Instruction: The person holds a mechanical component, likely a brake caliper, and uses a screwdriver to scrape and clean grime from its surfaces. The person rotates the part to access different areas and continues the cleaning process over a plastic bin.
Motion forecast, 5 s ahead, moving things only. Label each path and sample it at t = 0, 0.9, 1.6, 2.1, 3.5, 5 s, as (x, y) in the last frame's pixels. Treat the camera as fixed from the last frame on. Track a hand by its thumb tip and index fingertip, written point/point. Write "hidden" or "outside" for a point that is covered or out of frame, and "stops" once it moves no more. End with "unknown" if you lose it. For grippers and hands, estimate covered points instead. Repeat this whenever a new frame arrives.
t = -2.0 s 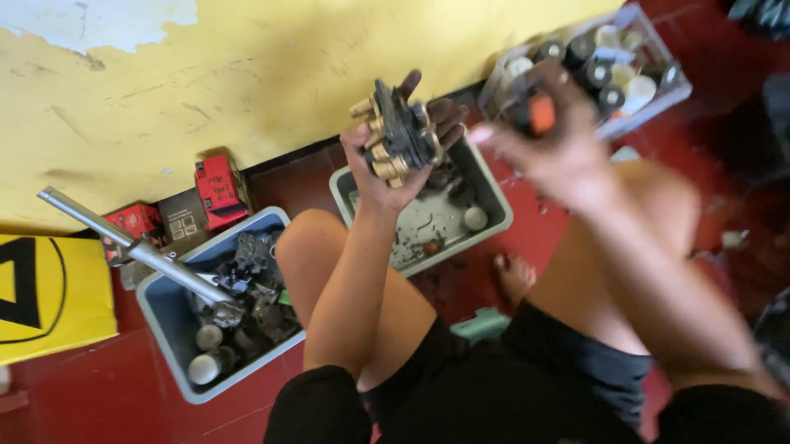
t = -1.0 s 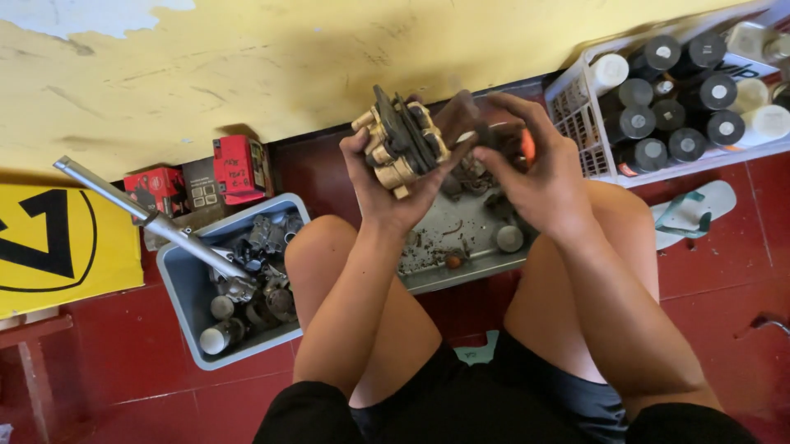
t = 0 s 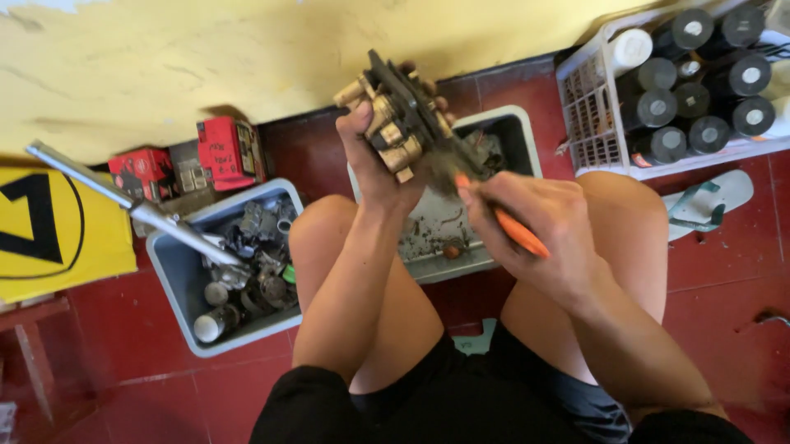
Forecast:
gold and black brake caliper: (395, 116) (416, 174) (412, 168) (424, 158) (414, 171) (408, 138)
orange-handled paintbrush: (488, 210) (527, 234) (506, 209) (515, 198) (571, 205) (562, 175)
black-handled screwdriver: (454, 150) hidden hidden hidden (450, 220) (453, 194)
left hand: (366, 111)/(411, 73) (399, 179)/(434, 134) (436, 180)/(439, 132) (450, 173)/(439, 117) (398, 146)/(386, 169) (374, 102)/(394, 146)
right hand: (468, 195)/(472, 204) (516, 206)/(517, 231) (518, 207)/(517, 209) (508, 194)/(509, 210) (557, 195)/(540, 191) (630, 132)/(578, 121)

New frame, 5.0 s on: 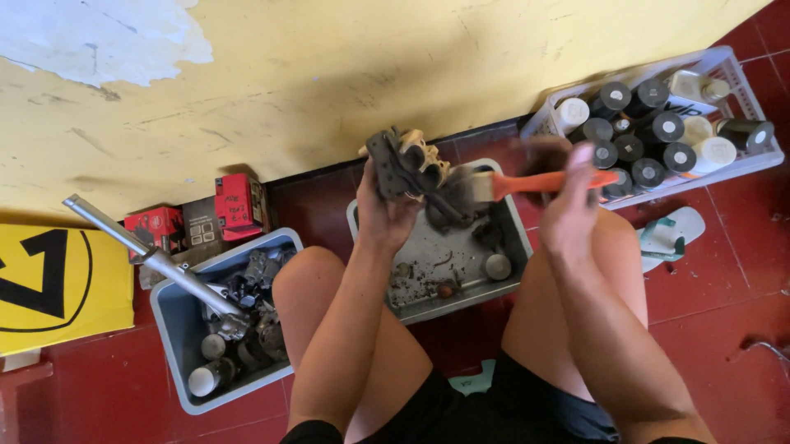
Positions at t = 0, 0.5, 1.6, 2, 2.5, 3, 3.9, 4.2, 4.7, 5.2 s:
gold and black brake caliper: (404, 164) (410, 172) (415, 176) (452, 200) (484, 224) (459, 259) (439, 247) (444, 260) (444, 268) (435, 263)
orange-handled paintbrush: (525, 185) (494, 193) (500, 207) (524, 209) (620, 239) (699, 241) (587, 287) (556, 282) (549, 288) (550, 270)
black-handled screwdriver: (442, 207) (437, 213) (434, 226) (464, 268) (519, 292) hidden hidden hidden hidden (474, 326)
left hand: (377, 138)/(393, 170) (387, 155)/(406, 139) (389, 153)/(394, 145) (491, 193)/(417, 168) (455, 237)/(452, 196) (384, 272)/(498, 235) (477, 291)/(441, 224) (496, 308)/(444, 237) (489, 310)/(449, 248) (467, 317)/(430, 246)
right hand: (567, 147)/(531, 146) (492, 176)/(500, 186) (467, 196)/(470, 165) (476, 207)/(477, 181) (663, 196)/(581, 188) (706, 244)/(710, 230) (574, 259)/(597, 279) (548, 288)/(564, 281) (545, 297)/(555, 280) (502, 281)/(490, 261)

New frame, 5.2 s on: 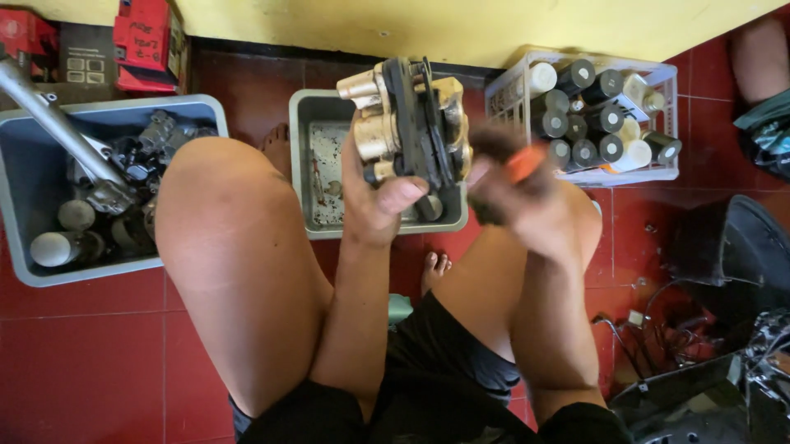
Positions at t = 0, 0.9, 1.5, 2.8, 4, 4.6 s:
gold and black brake caliper: (406, 123) (400, 109) (395, 109) (381, 117) (387, 116) (408, 126)
orange-handled paintbrush: (516, 169) (548, 216) (534, 203) (511, 199) (568, 192) (580, 221)
black-handled screwdriver: (427, 205) (496, 161) (478, 156) (461, 155) (532, 138) (556, 189)
left hand: (424, 190)/(403, 106) (444, 162)/(394, 87) (441, 160)/(384, 82) (408, 176)/(353, 104) (394, 161)/(366, 110) (423, 168)/(378, 102)
right hand: (466, 169)/(457, 151) (496, 177)/(512, 163) (481, 172)/(488, 165) (464, 168)/(473, 158) (524, 164)/(558, 148) (564, 203)/(583, 186)

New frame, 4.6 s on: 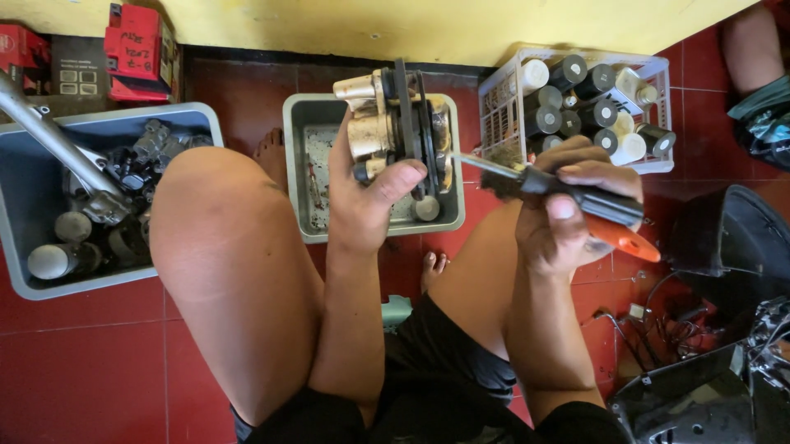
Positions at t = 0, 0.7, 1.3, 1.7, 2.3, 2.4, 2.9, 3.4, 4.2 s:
orange-handled paintbrush: (570, 216) (555, 210) (552, 211) (550, 211) (561, 215) (562, 214) (559, 214) (555, 216) (573, 203)
black-handled screwdriver: (546, 185) (518, 178) (518, 179) (517, 177) (516, 180) (523, 174) (517, 179) (516, 180) (550, 172)
left hand: (414, 169)/(367, 104) (429, 174)/(404, 116) (423, 173)/(402, 115) (420, 172)/(399, 113) (422, 153)/(405, 111) (424, 152)/(409, 114) (426, 171)/(411, 123) (422, 169)/(409, 123) (418, 197)/(403, 127)
right hand: (553, 199)/(572, 181) (520, 189)/(531, 177) (513, 192)/(524, 181) (508, 186)/(520, 174) (518, 192)/(530, 176) (523, 190)/(533, 172) (510, 191)/(523, 179) (506, 193)/(518, 181) (553, 171)/(567, 163)

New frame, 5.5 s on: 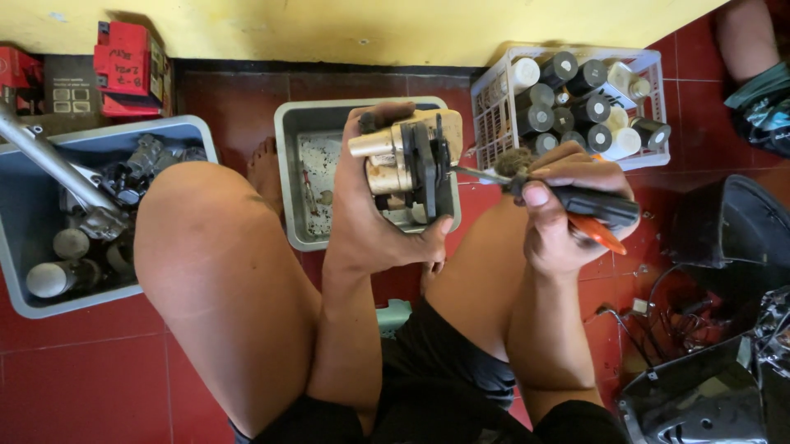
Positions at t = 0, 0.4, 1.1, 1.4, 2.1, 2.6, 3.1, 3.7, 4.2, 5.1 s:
gold and black brake caliper: (409, 158) (409, 157) (391, 152) (383, 145) (388, 133) (393, 139) (387, 139) (387, 135) (378, 103) (395, 67)
orange-handled paintbrush: (565, 208) (564, 211) (546, 213) (546, 217) (540, 213) (537, 221) (529, 224) (606, 257) (619, 298) (549, 172)
black-handled screwdriver: (546, 192) (544, 193) (519, 190) (513, 190) (511, 189) (506, 195) (496, 198) (561, 214) (567, 216) (480, 153)
left hand: (451, 218)/(404, 110) (450, 217)/(403, 110) (431, 208)/(383, 112) (425, 199)/(379, 107) (407, 150)/(325, 70) (359, 138)/(346, 121) (369, 141)/(349, 121) (363, 125)/(340, 109) (413, 144)/(362, 82) (441, 117)/(338, 43)
right hand: (528, 188)/(549, 185) (526, 190)/(545, 185) (495, 187)/(512, 180) (488, 186)/(505, 179) (487, 181)/(507, 180) (479, 191)/(495, 187) (470, 193)/(483, 191) (526, 205)/(549, 201) (531, 228)/(548, 201) (461, 175)/(468, 158)

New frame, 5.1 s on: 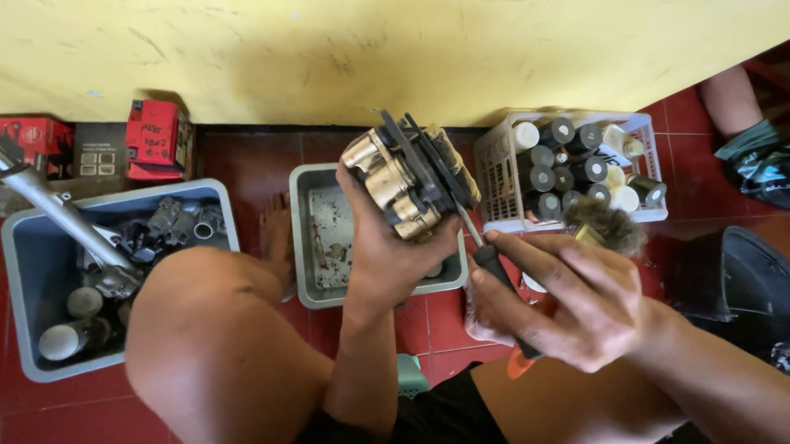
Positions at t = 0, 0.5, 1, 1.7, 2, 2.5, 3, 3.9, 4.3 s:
gold and black brake caliper: (411, 175) (404, 187) (381, 189) (397, 194) (383, 202) (396, 183) (423, 216) (431, 221) (439, 233)
orange-handled paintbrush: (558, 294) (516, 336) (521, 303) (521, 293) (532, 306) (543, 294) (529, 297) (528, 295) (519, 306)
black-handled screwdriver: (494, 269) (491, 279) (477, 253) (471, 243) (488, 270) (497, 241) (500, 249) (497, 253) (497, 262)
left hand: (454, 220)/(359, 152) (430, 254)/(361, 142) (373, 246)/(337, 156) (364, 190)/(361, 170) (340, 202)/(347, 174) (393, 210)/(352, 159) (443, 258)/(409, 172) (406, 259)/(422, 201) (422, 259)/(448, 215)
right hand: (476, 284)/(483, 278) (466, 326)/(463, 283) (467, 304)/(464, 225) (477, 284)/(466, 233) (485, 310)/(475, 246) (485, 276)/(507, 260) (489, 276)/(493, 227) (489, 278)/(498, 237) (493, 294)/(497, 242)

